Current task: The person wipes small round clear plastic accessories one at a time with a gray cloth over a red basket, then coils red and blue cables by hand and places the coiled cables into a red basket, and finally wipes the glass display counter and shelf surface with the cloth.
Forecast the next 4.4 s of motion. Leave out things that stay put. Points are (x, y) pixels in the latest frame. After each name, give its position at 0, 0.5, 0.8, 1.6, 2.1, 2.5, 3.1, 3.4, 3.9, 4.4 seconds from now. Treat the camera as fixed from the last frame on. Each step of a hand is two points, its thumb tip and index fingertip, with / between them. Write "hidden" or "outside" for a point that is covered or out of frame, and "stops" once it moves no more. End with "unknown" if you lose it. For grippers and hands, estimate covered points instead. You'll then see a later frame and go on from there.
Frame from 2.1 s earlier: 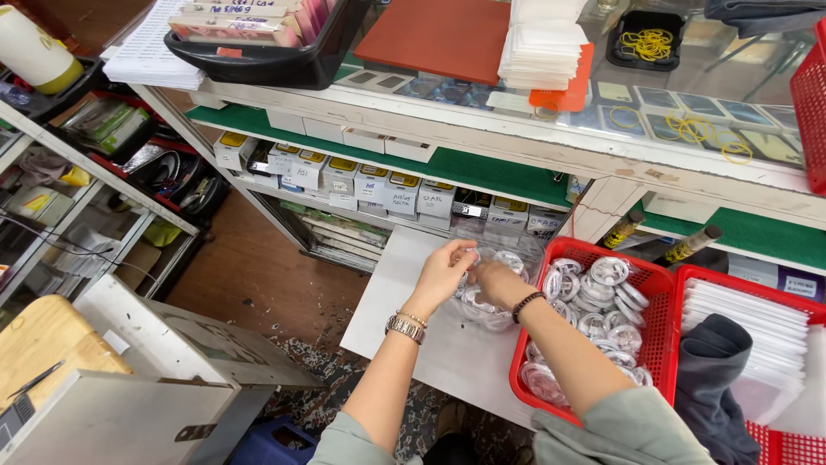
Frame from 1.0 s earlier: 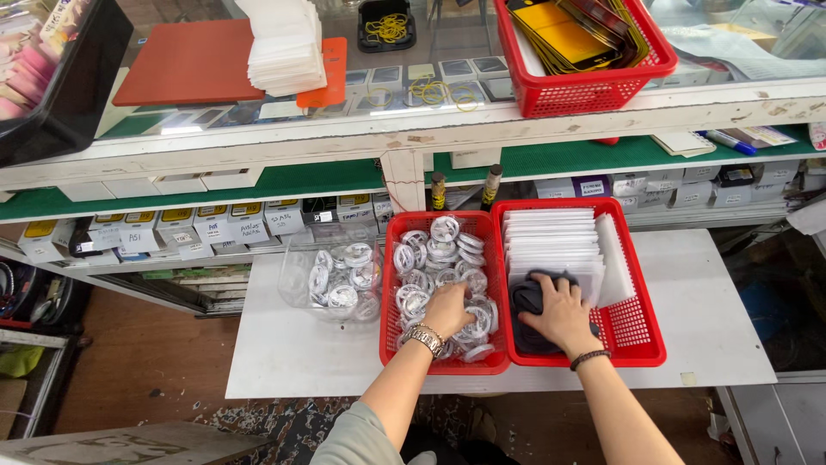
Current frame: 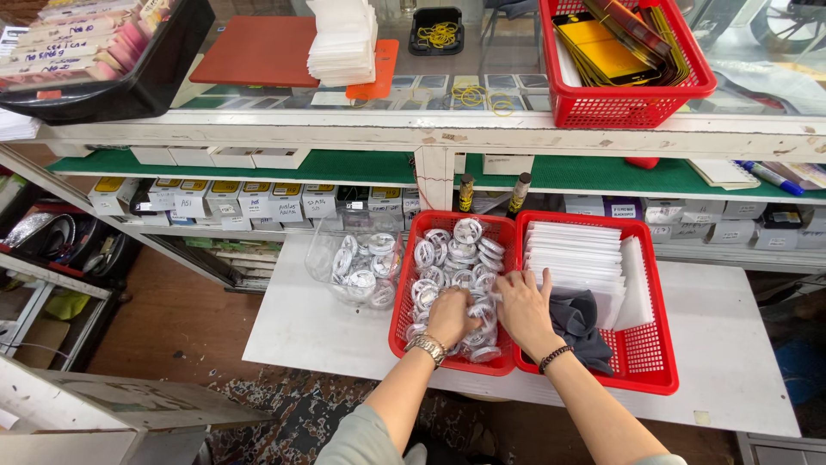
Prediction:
dark gray cloth: (577, 329) (577, 329) (543, 332) (493, 243) (514, 239) (537, 247) (553, 304) (541, 320) stops
second bunch of round clear cases: (478, 310) (480, 276) (486, 273) (474, 264) (485, 248) (493, 251) (485, 258) (466, 253) (356, 250) (352, 251)
left hand: (480, 323)/(470, 304) (474, 267)/(480, 269) (475, 267)/(480, 264) (482, 272)/(482, 252) (487, 266)/(489, 241) (500, 261)/(500, 252) (492, 258)/(493, 256) (473, 269)/(455, 220) (323, 215)/(316, 200) (324, 215)/(331, 208)
right hand: (503, 301)/(502, 285) (510, 275)/(511, 273) (533, 334)/(563, 306) (493, 247)/(514, 225) (505, 239)/(520, 219) (531, 231)/(533, 219) (548, 280)/(571, 265) (477, 260)/(471, 233) (357, 254)/(359, 236) (341, 265)/(334, 249)

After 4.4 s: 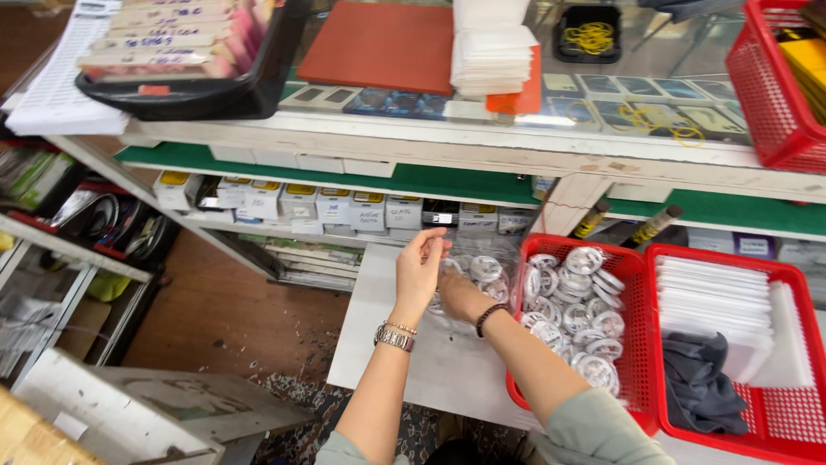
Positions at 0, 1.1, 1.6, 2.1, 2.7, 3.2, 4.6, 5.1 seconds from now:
dark gray cloth: (700, 381) (700, 381) (700, 381) (699, 318) (713, 293) (736, 317) (713, 390) (713, 390)
third bunch of round clear cases: hidden (534, 301) (601, 308) (624, 309) (665, 329) (646, 308) (464, 284) (475, 297)
left hand: (441, 239)/(447, 231) (545, 291)/(551, 284) (599, 307)/(600, 301) (639, 316)/(639, 305) (676, 339)/(679, 302) (656, 313)/(657, 313) (459, 263)/(457, 255) (483, 314)/(474, 295)
right hand: (438, 288)/(430, 269) (526, 326)/(532, 296) (661, 338)/(688, 335) (671, 330)/(694, 299) (681, 290)/(696, 274) (698, 306)/(726, 285) (482, 294)/(466, 286) (470, 297)/(475, 287)

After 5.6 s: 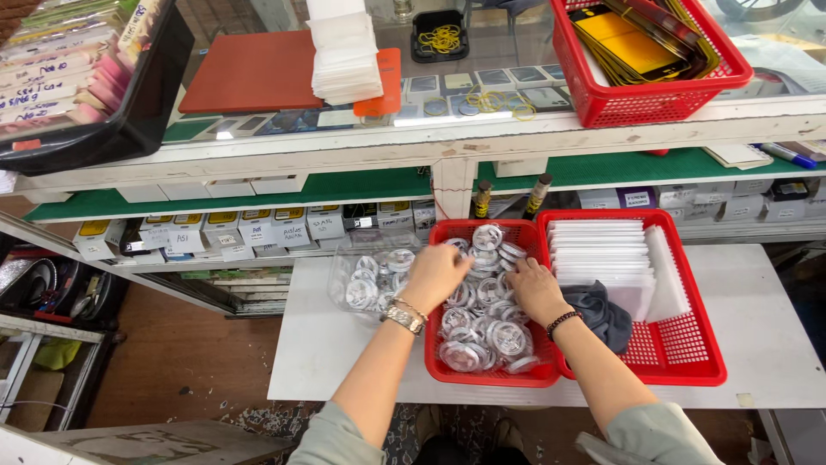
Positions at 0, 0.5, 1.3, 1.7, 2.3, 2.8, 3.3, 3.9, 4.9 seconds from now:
dark gray cloth: (596, 314) (596, 314) (596, 314) (583, 309) (570, 252) (567, 254) (592, 307) stops
fourth bunch of round clear cases: (508, 275) (534, 279) (524, 271) (523, 270) (530, 273) (530, 268) (499, 261) (378, 265) hidden
left hand: (470, 263)/(455, 270) (515, 318)/(500, 292) (520, 268)/(526, 261) (524, 271)/(523, 262) (553, 283)/(551, 269) (551, 265)/(551, 256) (501, 268)/(493, 246) (378, 275)/(376, 270) (485, 301)/(484, 295)
right hand: (518, 288)/(513, 282) (545, 275)/(545, 273) (566, 278)/(580, 271) (575, 312)/(588, 285) (574, 250)/(580, 240) (564, 251)/(576, 239) (518, 262)/(507, 244) (391, 265)/(380, 251) (512, 342)/(501, 317)

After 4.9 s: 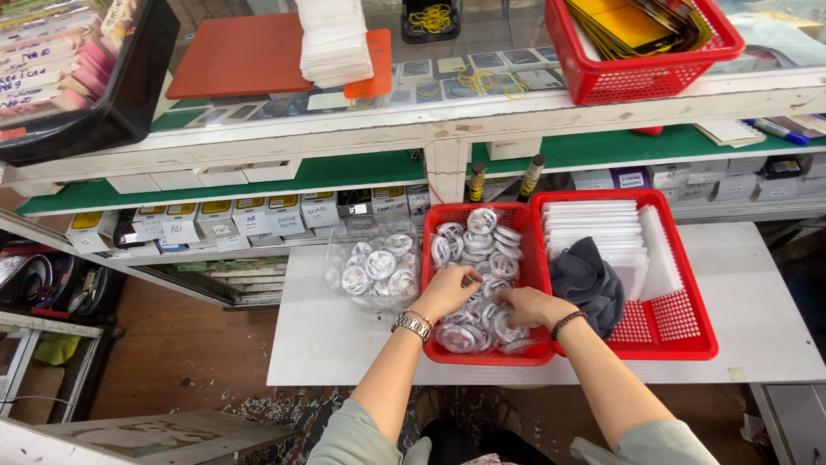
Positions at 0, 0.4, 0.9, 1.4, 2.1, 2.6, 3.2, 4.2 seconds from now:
dark gray cloth: (587, 284) (587, 284) (587, 284) (587, 284) (532, 238) (527, 235) (550, 218) (563, 271)
fifth bunch of round clear cases: (496, 297) (494, 298) (510, 273) (499, 255) (508, 257) (507, 244) (505, 228) (376, 238)
left hand: (480, 284)/(479, 279) (482, 299)/(484, 288) (499, 267)/(505, 266) (497, 251)/(503, 245) (527, 244)/(534, 238) (523, 259)/(527, 246) (501, 231)/(504, 224) (371, 250)/(370, 246)
right hand: (508, 325)/(497, 301) (508, 310)/(507, 296) (530, 259)/(528, 253) (539, 270)/(542, 258) (532, 229)/(550, 216) (527, 211)/(535, 201) (542, 201)/(557, 192) (384, 233)/(371, 217)

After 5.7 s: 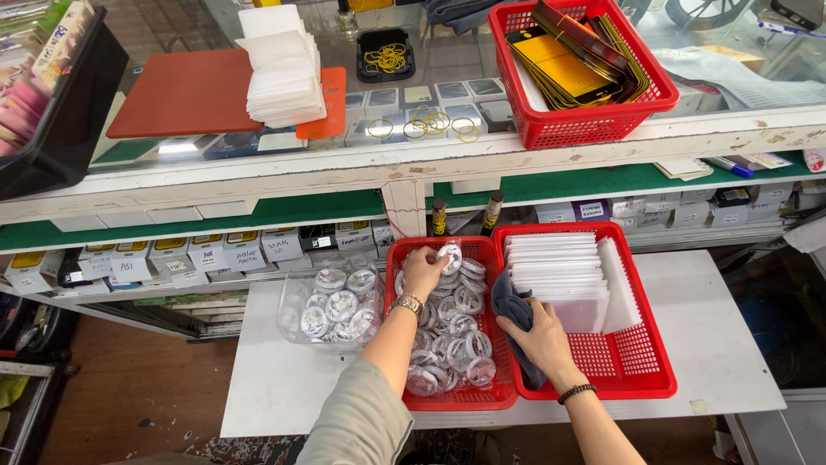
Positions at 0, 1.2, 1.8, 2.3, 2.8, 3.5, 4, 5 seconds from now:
dark gray cloth: (515, 323) (481, 289) (508, 292) (497, 309) (490, 296) (493, 293) (542, 311) (542, 311)
sixth bunch of round clear cases: (448, 258) (458, 283) (472, 285) (470, 294) (465, 282) (430, 280) (404, 279) hidden
left hand: (451, 259)/(439, 259) (465, 294)/(464, 273) (471, 298)/(470, 269) (476, 309)/(481, 269) (473, 286)/(483, 274) (474, 279)/(476, 262) (402, 278)/(401, 266) (369, 267)/(366, 270)
right hand: (500, 321)/(523, 303) (476, 249)/(487, 243) (513, 251)/(500, 255) (500, 264)/(503, 248) (499, 261)/(508, 251) (494, 267)/(505, 253) (431, 287)/(427, 254) (431, 265)/(431, 253)

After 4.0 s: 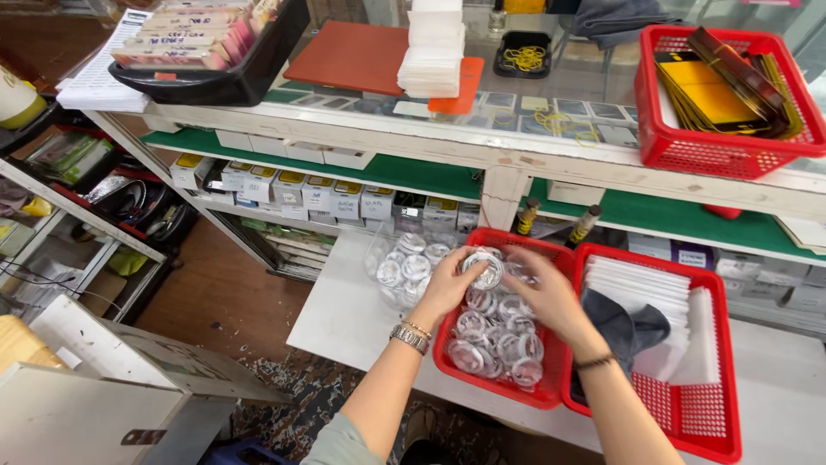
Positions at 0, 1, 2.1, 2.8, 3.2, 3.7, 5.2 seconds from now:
dark gray cloth: (617, 333) (617, 333) (617, 333) (609, 344) (595, 316) (542, 284) (603, 334)
seventh bunch of round clear cases: hidden hidden (582, 294) (525, 292) (549, 297) hidden (417, 268)
left hand: (482, 267)/(482, 257) (453, 249)/(449, 251) (542, 308)/(535, 299) (522, 289)/(527, 289) (555, 301)/(559, 301) (527, 307)/(539, 282) (402, 274)/(409, 276)
right hand: (507, 283)/(512, 253) (507, 267)/(510, 256) (596, 299)/(589, 294) (595, 321)/(619, 314) (576, 325)/(591, 317) (558, 275)/(568, 263) (417, 289)/(412, 274)

